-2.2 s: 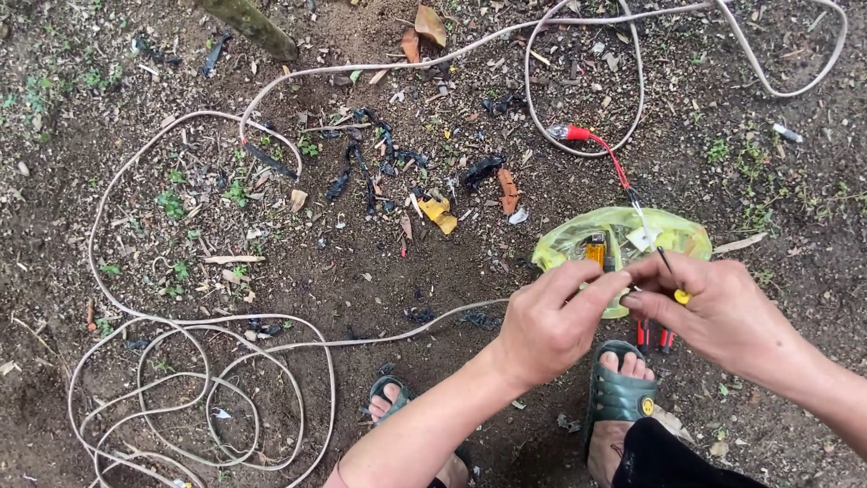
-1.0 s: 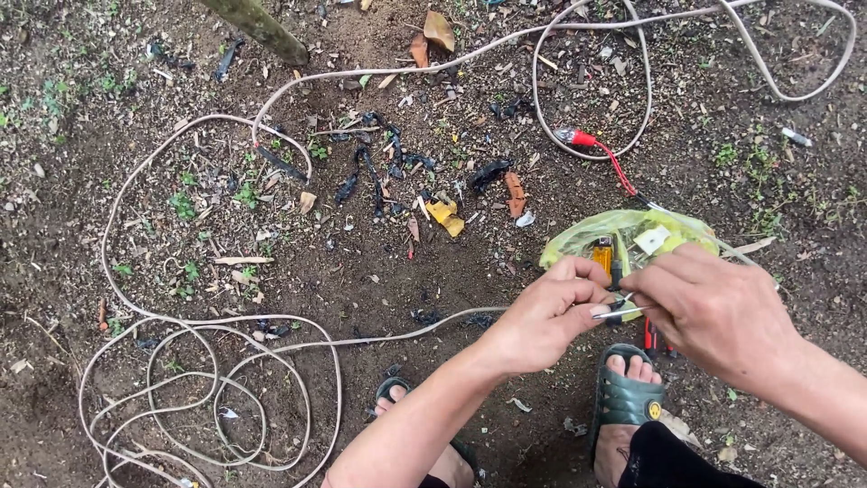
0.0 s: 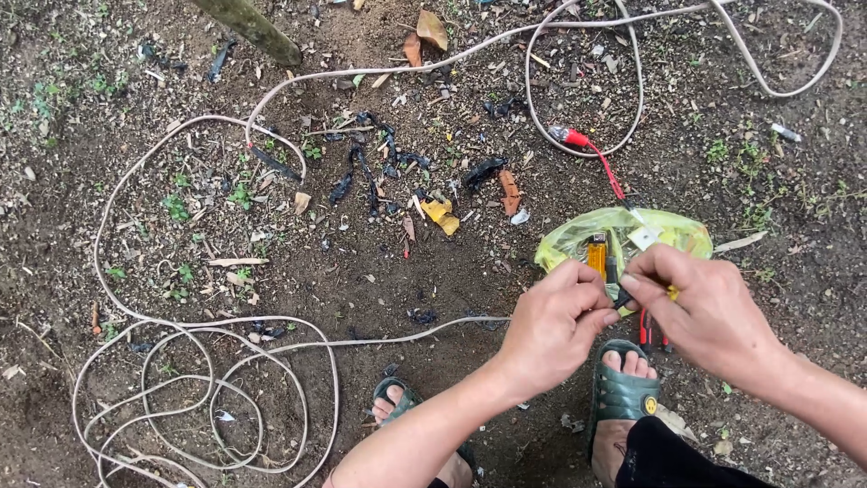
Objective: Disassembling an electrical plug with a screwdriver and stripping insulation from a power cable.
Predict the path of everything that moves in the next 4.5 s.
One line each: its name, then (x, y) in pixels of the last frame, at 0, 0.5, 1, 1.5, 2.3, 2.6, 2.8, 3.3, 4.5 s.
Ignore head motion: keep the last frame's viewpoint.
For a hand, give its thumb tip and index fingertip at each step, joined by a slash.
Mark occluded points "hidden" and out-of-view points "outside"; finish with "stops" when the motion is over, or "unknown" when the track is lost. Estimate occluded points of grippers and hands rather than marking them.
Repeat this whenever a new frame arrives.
yellow-handled screwdriver: (672, 291) (669, 277) (682, 288) (637, 335) (674, 298) (661, 288) (661, 285) (674, 285) (665, 275)
long beige power cable with red clip lead: (620, 306) (627, 299) (617, 304) (602, 321) (624, 316) (620, 312) (622, 307) (610, 300) (631, 311)
left hand: (615, 312)/(604, 316) (621, 302)/(616, 287) (610, 312)/(603, 312) (597, 336)/(600, 335) (620, 333)/(607, 333) (617, 320)/(606, 301) (615, 306)/(611, 290) (600, 309)/(599, 313) (630, 331)/(615, 337)
right hand: (630, 282)/(637, 286) (619, 273)/(619, 283) (638, 309)/(633, 257) (627, 342)/(607, 310) (629, 284)/(635, 297) (610, 289)/(619, 292) (612, 286)/(637, 291) (630, 303)/(629, 280) (628, 277)/(623, 283)

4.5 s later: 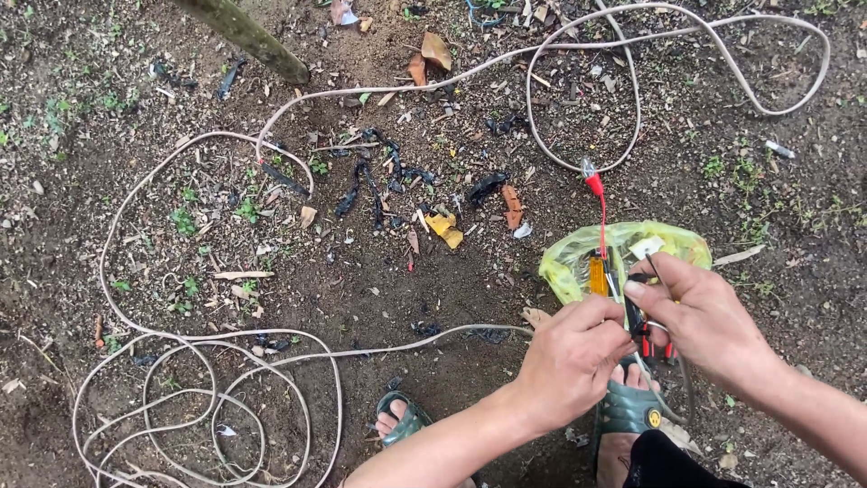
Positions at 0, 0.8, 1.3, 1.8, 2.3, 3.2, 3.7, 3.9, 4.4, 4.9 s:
yellow-handled screwdriver: (664, 287) (684, 306) (659, 374) (704, 323) (702, 300) (707, 325) (671, 387) (715, 334) (741, 310) (721, 324)
long beige power cable with red clip lead: (631, 323) (613, 319) (607, 324) (628, 321) (631, 326) (626, 320) (620, 322) (628, 321) (640, 323) (635, 317)
left hand: (631, 342)/(617, 348) (601, 322)/(602, 327) (600, 333)/(601, 335) (624, 344)/(609, 343) (622, 340)/(604, 339) (610, 323)/(611, 316) (614, 328)/(615, 330) (624, 338)/(617, 340) (639, 345)/(622, 351) (651, 336)/(643, 300)
right hand: (628, 290)/(623, 295) (633, 328)/(633, 272) (619, 342)/(613, 324) (652, 310)/(647, 311) (647, 297)/(645, 306) (650, 333)/(663, 302) (641, 348)/(632, 328) (651, 330)/(655, 325) (677, 308)/(674, 308) (652, 330)/(656, 322)

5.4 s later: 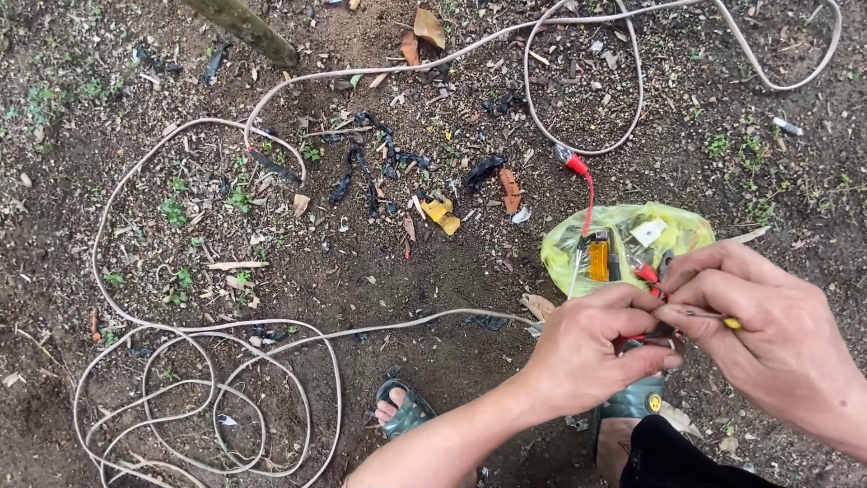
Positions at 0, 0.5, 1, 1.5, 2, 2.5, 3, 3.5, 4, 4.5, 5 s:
yellow-handled screwdriver: (729, 321) (746, 297) (725, 279) (713, 260) (707, 289) (701, 282) (677, 300) (663, 320) (670, 322) (660, 346) (685, 309)
long beige power cable with red clip lead: (653, 338) (663, 310) (654, 306) (647, 304) (644, 305) (630, 308) (621, 308) (608, 322) (617, 320) (582, 307) (577, 283)
strip of black electrical tape: hidden (670, 305) (665, 283) (662, 279) (650, 297) (639, 292) (631, 307) hidden hidden hidden (533, 244)
left hand: (680, 362)/(666, 342) (664, 327)/(653, 323) (656, 321)/(642, 337) (642, 317)/(629, 334) (633, 313)/(635, 304) (625, 315)/(633, 309) (625, 311)/(626, 289) (593, 304)/(611, 269) (618, 309)/(611, 308) (521, 233)/(512, 242) (520, 232)/(526, 237)
right hand: (669, 314)/(673, 315) (681, 286)/(692, 291) (668, 267)/(681, 275) (662, 260)/(665, 259) (649, 288)/(653, 301) (654, 283)/(634, 285) (638, 311)/(632, 307) (625, 327)/(628, 339) (629, 330)/(631, 344) (614, 358)/(626, 371) (637, 317)/(628, 302)

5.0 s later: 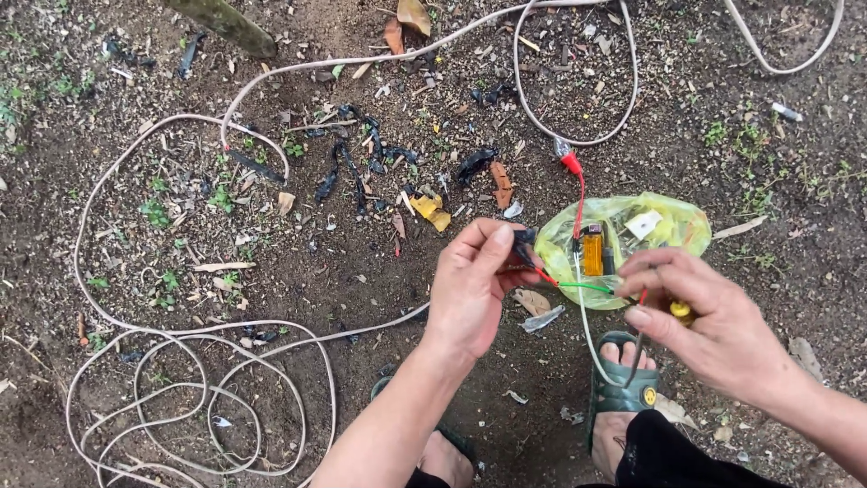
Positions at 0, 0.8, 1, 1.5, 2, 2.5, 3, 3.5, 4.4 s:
yellow-handled screwdriver: (680, 309) (618, 320) (614, 322) (637, 305) (643, 293) (652, 296) (670, 304) (623, 346) (631, 344)
long beige power cable with red clip lead: (569, 285) (560, 300) (558, 301) (584, 287) (600, 302) (600, 296) (598, 297) (602, 303) (600, 307)
strip of black electrical tape: (523, 245) (533, 245) (533, 242) (590, 252) (609, 282) (610, 289) (608, 291) (606, 296) hidden
left hand: (509, 233)/(515, 238) (520, 238)/(520, 241) (522, 233)/(521, 239) (585, 288)/(595, 275) (606, 308)/(597, 314) (596, 303)/(600, 309) (593, 302)/(605, 313) (599, 312)/(602, 326) (594, 314)/(592, 326)
right hand: (632, 318)/(622, 302) (570, 320)/(589, 335) (568, 325)/(575, 337) (597, 306)/(586, 293) (623, 301)/(604, 271) (626, 294)/(621, 281) (627, 305)/(616, 273) (611, 316)/(619, 299) (616, 318)/(611, 294)

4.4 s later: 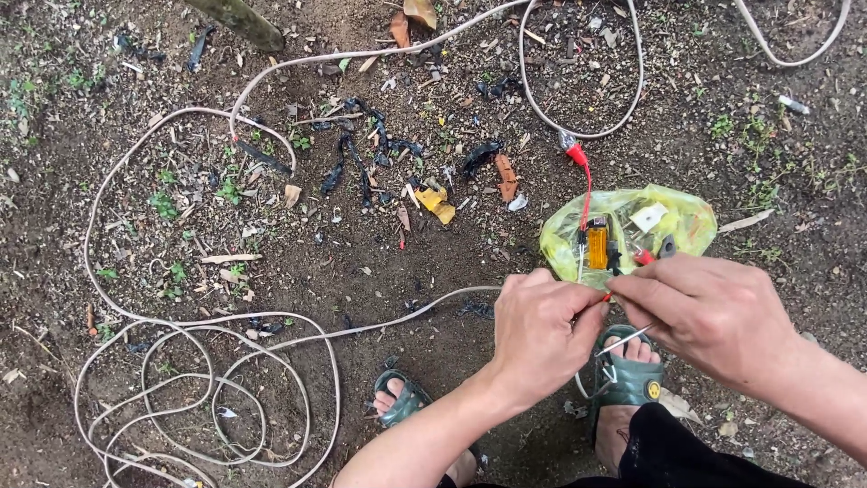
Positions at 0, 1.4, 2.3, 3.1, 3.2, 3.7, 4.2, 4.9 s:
yellow-handled screwdriver: (637, 332) (648, 379) (792, 375) (587, 401) (586, 392) (621, 359) (621, 353) (613, 357)
long beige power cable with red clip lead: (606, 296) (588, 385) (444, 396) (495, 327) (495, 328) (525, 339) (556, 349) (559, 365)
left hand: (600, 301)/(597, 314) (584, 378)/(582, 397) (451, 386)/(455, 399) (489, 315)/(501, 333) (492, 316)/(503, 333) (533, 339)/(543, 355) (550, 351)/(560, 366) (555, 358)/(555, 378)
right hand: (622, 306)/(617, 282) (613, 393)/(615, 394) (681, 395)/(671, 373) (571, 403)/(615, 398) (573, 389)/(617, 392) (578, 359)/(571, 345) (575, 359)/(580, 348) (571, 361)/(575, 369)

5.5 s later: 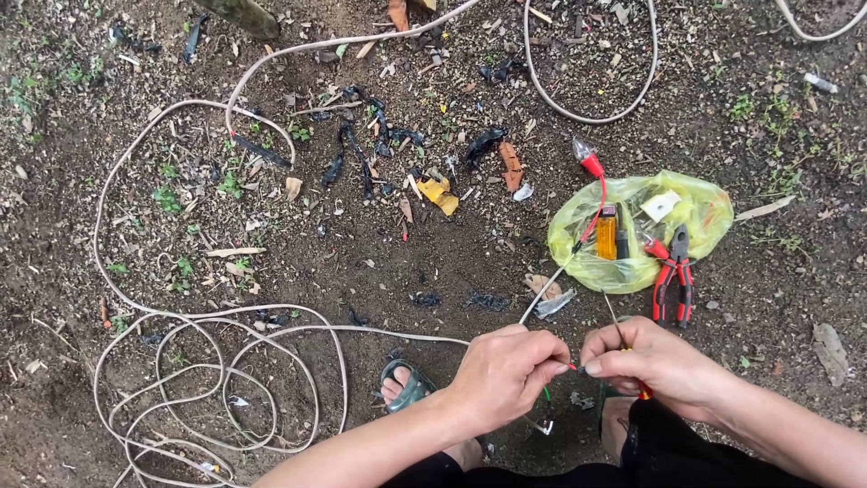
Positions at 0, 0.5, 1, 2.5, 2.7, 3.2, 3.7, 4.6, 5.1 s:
yellow-handled screwdriver: (629, 352) (632, 355) (635, 356) (643, 341) (636, 354) (631, 353) stops
long beige power cable with red clip lead: (570, 365) (570, 363) (583, 351) (569, 342) (579, 335) (569, 344) (571, 347) (574, 350) (579, 354)
left hand: (567, 363)/(560, 361) (563, 361)/(559, 358) (576, 344)/(581, 339) (582, 378)/(587, 342) (578, 357)/(576, 348) (577, 372)/(581, 375) (579, 366)/(579, 380) (566, 372)/(564, 383) (571, 379)/(576, 386)
right hand: (584, 372)/(588, 377) (586, 368)/(580, 371) (588, 361)/(596, 368) (618, 348)/(609, 351) (610, 363)/(607, 370) (594, 363)/(596, 372) (594, 365)/(597, 373) stops

